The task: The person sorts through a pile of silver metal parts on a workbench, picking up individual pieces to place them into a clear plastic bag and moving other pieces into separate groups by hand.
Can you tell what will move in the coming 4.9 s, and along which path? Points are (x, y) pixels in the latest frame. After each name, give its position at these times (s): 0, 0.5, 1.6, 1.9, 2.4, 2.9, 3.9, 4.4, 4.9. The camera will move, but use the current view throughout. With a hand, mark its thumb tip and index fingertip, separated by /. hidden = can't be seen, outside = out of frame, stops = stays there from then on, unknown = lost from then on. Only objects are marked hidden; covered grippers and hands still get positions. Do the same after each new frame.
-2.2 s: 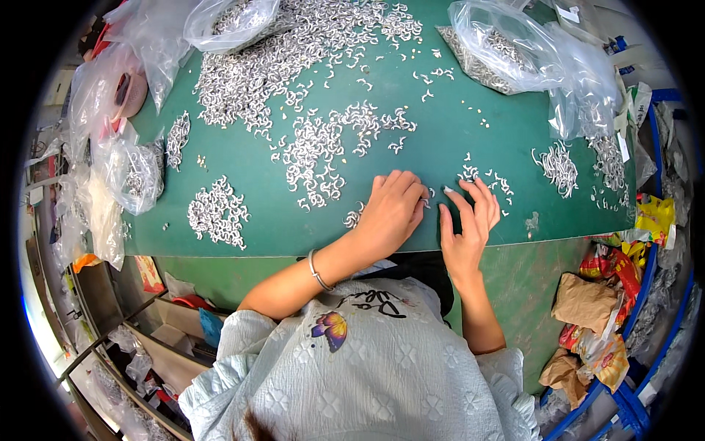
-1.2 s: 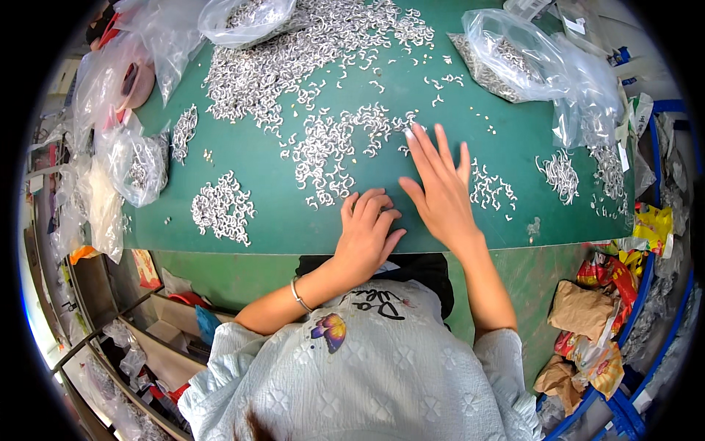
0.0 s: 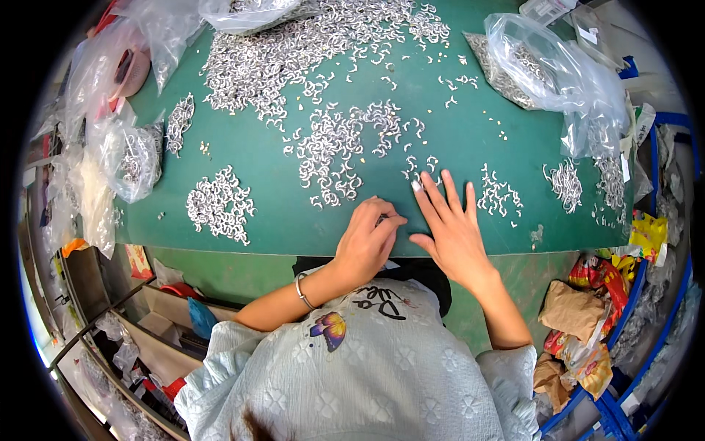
few loose curved silver metal parts: (419, 168) (418, 179) (416, 185) (416, 185) (405, 178) hidden hidden hidden hidden
left hand: (393, 229)/(402, 217) (394, 226)/(401, 215) (390, 224)/(399, 217) (389, 224)/(400, 214) (394, 235)/(405, 224) (394, 233)/(400, 221) (390, 230)/(399, 222) (381, 185)/(394, 153) (386, 199)/(402, 162)
right hand: (415, 234)/(421, 186) (422, 237)/(432, 189) (445, 228)/(447, 190) (414, 261)/(413, 220) (409, 223)/(417, 181) (399, 219)/(402, 176) (436, 239)/(451, 198) (417, 201)/(421, 160) (423, 217)/(431, 175)

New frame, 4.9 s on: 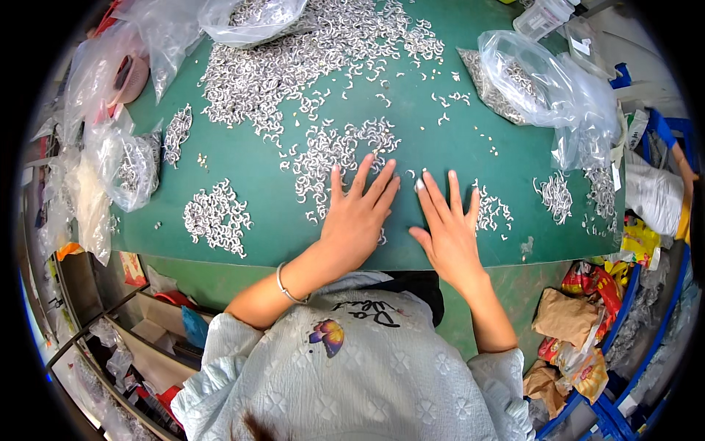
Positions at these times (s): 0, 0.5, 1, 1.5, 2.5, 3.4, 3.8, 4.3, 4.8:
left hand: (379, 213)/(395, 178) (358, 225)/(379, 188) (365, 213)/(382, 185) (381, 232)/(399, 199) (384, 257)/(391, 239) (362, 218)/(382, 189) (363, 223)/(380, 193) (357, 222)/(378, 184) (363, 221)/(388, 187)
right hand: (415, 231)/(423, 190) (407, 247)/(417, 198) (433, 249)/(446, 207) (430, 251)/(443, 206) (413, 235)/(419, 187) (399, 250)/(404, 204) (419, 239)/(432, 192) (402, 261)/(408, 211) (417, 241)/(424, 194)

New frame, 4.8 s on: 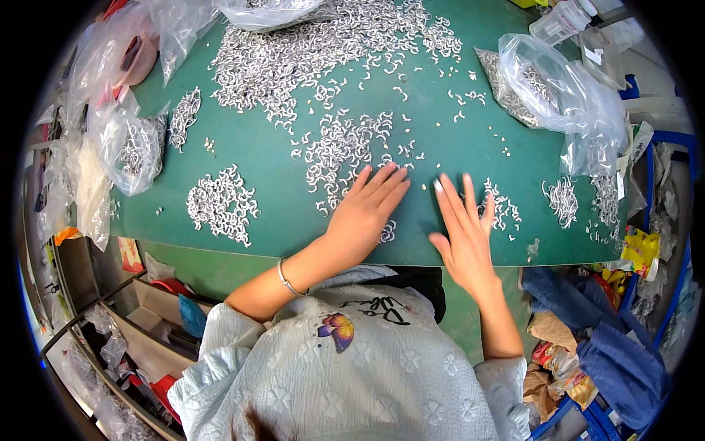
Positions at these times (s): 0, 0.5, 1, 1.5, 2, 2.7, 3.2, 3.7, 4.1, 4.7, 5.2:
left hand: (374, 213)/(403, 180) (375, 214)/(400, 185) (371, 215)/(397, 192) (381, 224)/(413, 195) (377, 218)/(405, 187) (372, 213)/(394, 179) (404, 235)/(427, 204) (393, 238)/(425, 211) (392, 249)/(425, 223) (409, 260)/(441, 232) (387, 232)/(418, 199)
right hand: (427, 238)/(438, 190) (406, 219)/(414, 172) (431, 266)/(448, 217) (430, 253)/(448, 210) (437, 215)/(454, 177) (430, 236)/(434, 195) (439, 254)/(447, 215) (434, 235)/(441, 196) (444, 237)/(448, 202) (445, 254)/(460, 214) (431, 270)/(442, 230)

